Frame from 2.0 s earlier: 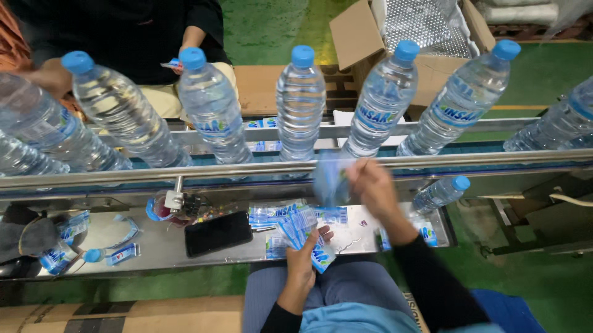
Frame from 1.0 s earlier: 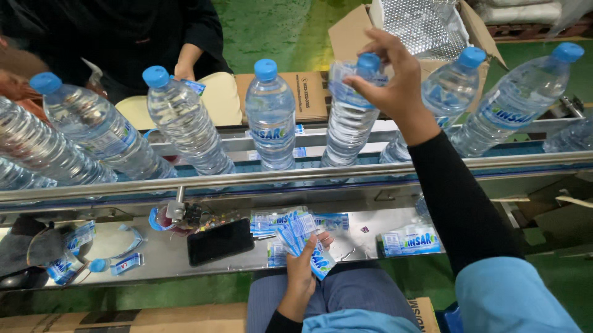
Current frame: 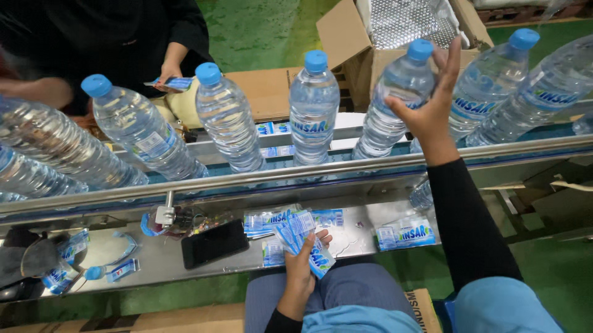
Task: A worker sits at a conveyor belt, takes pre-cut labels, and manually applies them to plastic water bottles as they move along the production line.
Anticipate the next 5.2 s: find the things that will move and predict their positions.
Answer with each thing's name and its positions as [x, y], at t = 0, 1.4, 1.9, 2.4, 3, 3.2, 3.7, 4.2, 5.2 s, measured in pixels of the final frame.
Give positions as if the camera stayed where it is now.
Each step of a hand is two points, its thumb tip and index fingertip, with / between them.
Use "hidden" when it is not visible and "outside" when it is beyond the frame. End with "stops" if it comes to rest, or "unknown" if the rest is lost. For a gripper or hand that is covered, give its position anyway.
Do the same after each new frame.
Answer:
blue INSAR sleeve label: [400, 100] [536, 101] [536, 101] [536, 101] [536, 101] [536, 101] [536, 101] hidden hidden
blue INSAR sleeve label: hidden [321, 189] [320, 70] [348, 111] [396, 115] [536, 103] stops
blue INSAR sleeve label: hidden hidden hidden hidden hidden hidden [293, 234] [311, 217] [353, 110]
left hand: [313, 235]/[312, 226] [311, 239]/[317, 228] [306, 235]/[314, 223] [306, 235]/[313, 224] [310, 234]/[314, 224] [313, 235]/[311, 222] [313, 237]/[313, 230] [304, 237]/[306, 226] [301, 234]/[311, 224]
right hand: [387, 98]/[458, 43] [357, 179]/[359, 179] [334, 53]/[337, 40] [356, 95]/[401, 33] [381, 118]/[451, 69] [399, 123]/[479, 86] [317, 240]/[317, 227] [342, 209]/[344, 201] [353, 96]/[387, 44]

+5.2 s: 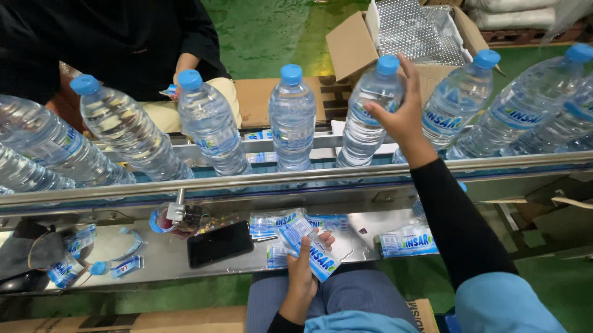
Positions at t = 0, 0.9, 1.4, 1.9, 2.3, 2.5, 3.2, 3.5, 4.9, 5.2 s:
stack of blue bottle labels: [308, 246] [310, 246] [309, 253] [313, 255] [312, 252] [312, 252] [319, 260] [320, 262] [274, 249] [292, 252]
blue INSAR sleeve label: [372, 111] [480, 126] [480, 126] [480, 126] [480, 126] [480, 126] [480, 126] [480, 126] hidden hidden
blue INSAR sleeve label: hidden hidden [297, 240] [310, 212] [252, 68] [264, 77] [315, 114] [327, 126] hidden hidden
blue INSAR sleeve label: [329, 223] [329, 223] [329, 223] [329, 223] [329, 223] [329, 223] [329, 223] [329, 223] [320, 218] [323, 243]
left hand: [306, 237]/[315, 229] [320, 241]/[318, 229] [316, 244]/[304, 235] [311, 249]/[319, 237] [316, 245]/[320, 234] [315, 245]/[319, 234] [325, 251]/[329, 242] [325, 253]/[328, 244] [284, 242]/[282, 232] [307, 246]/[294, 237]
right hand: [365, 104]/[398, 56] [404, 163]/[465, 138] [322, 243]/[321, 236] [321, 198]/[326, 200] [257, 86]/[264, 91] [253, 65]/[253, 61] [305, 122]/[341, 52] [315, 135]/[357, 69] [331, 225]/[334, 220] [329, 247]/[327, 237]

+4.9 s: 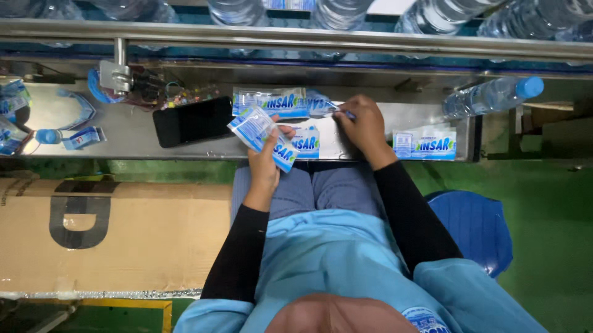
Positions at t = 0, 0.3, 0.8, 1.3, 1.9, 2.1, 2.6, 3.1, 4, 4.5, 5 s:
stack of blue bottle labels: [263, 137] [285, 143] [284, 141] [293, 142] [301, 147] [302, 152] [304, 152] [295, 149] [304, 131] stops
blue INSAR sleeve label: [322, 105] [322, 136] [319, 156] [338, 101] outside outside outside outside outside stops
left hand: [276, 131]/[275, 117] [304, 138]/[289, 125] [315, 141]/[288, 130] [313, 141]/[309, 133] [317, 143]/[319, 137] [319, 146]/[322, 144] [317, 146]/[319, 137] [310, 145]/[308, 131] [316, 135]/[317, 127] [318, 132]/[329, 124] [318, 131]/[328, 124]
right hand: [335, 115]/[339, 109] [330, 142]/[328, 130] [327, 143]/[327, 141] [354, 95]/[358, 98] outside outside outside outside [350, 118]/[354, 119] outside outside

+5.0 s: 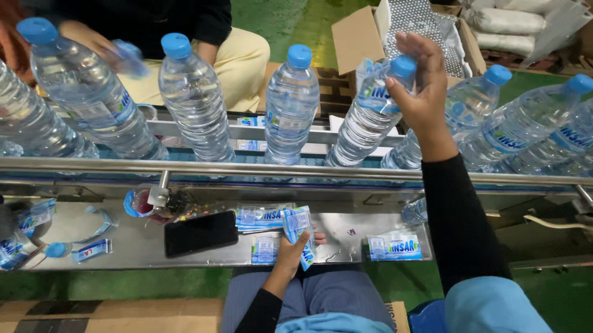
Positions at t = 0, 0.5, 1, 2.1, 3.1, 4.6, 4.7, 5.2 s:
blue INSAR sleeve label: [382, 91] [431, 110] [440, 124] [513, 133] [513, 133] [513, 133] [513, 133] hidden
blue INSAR sleeve label: hidden hidden hidden hidden [425, 131] [473, 131] [473, 132] outside
right hand: [388, 79]/[409, 38] [420, 112]/[448, 66] [424, 124]/[471, 84] [428, 170]/[493, 165] [436, 151]/[447, 149] [436, 125]/[527, 113] [438, 124]/[527, 119] [322, 233]/[336, 206]

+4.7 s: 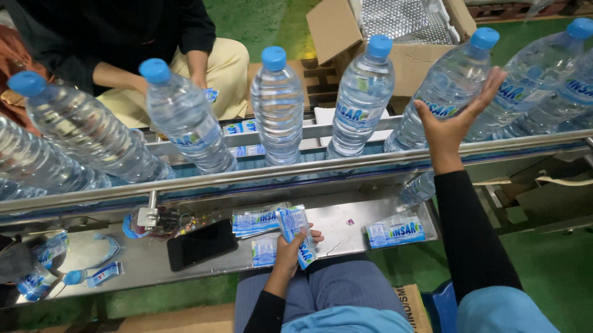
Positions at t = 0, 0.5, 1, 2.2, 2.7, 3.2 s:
blue INSAR sleeve label: [441, 105] outside stops
right hand: [415, 100]/[504, 80] [318, 227]/[329, 198] [326, 219]/[326, 212] unknown

